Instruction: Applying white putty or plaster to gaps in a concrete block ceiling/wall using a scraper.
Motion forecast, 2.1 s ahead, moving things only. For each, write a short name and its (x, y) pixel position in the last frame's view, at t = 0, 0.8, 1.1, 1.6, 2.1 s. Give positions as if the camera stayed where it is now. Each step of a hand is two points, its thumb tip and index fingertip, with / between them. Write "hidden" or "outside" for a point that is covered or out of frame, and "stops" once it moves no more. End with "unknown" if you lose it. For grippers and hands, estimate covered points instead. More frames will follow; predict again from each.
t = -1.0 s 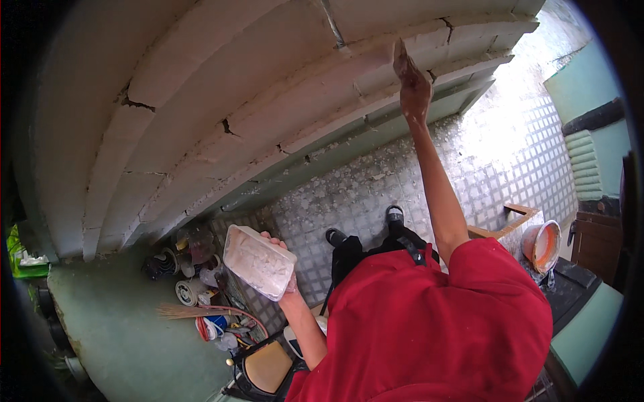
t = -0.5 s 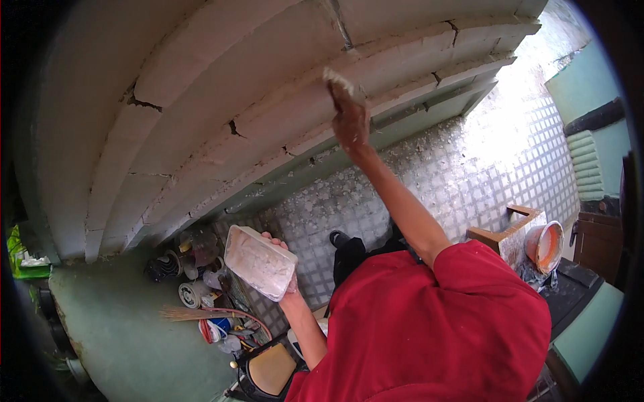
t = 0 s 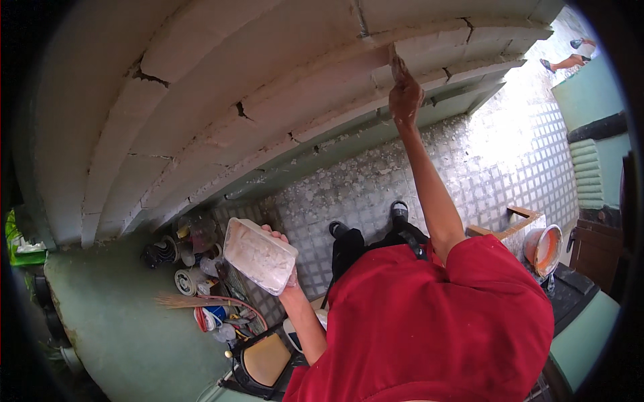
white plastic putty tub: (259, 255) (308, 246) (342, 223) (354, 214) (362, 201)
flat putty scraper: (393, 58) (466, 72) (458, 45) (462, 50) (456, 36)
left hand: (243, 255)/(253, 227) (290, 247)/(301, 214) (325, 224)/(333, 193) (339, 214)/(343, 184) (344, 201)/(350, 169)
right hand: (397, 84)/(392, 63) (463, 86)/(460, 70) (450, 57)/(452, 45) (457, 58)/(458, 49) (461, 60)/(458, 38)

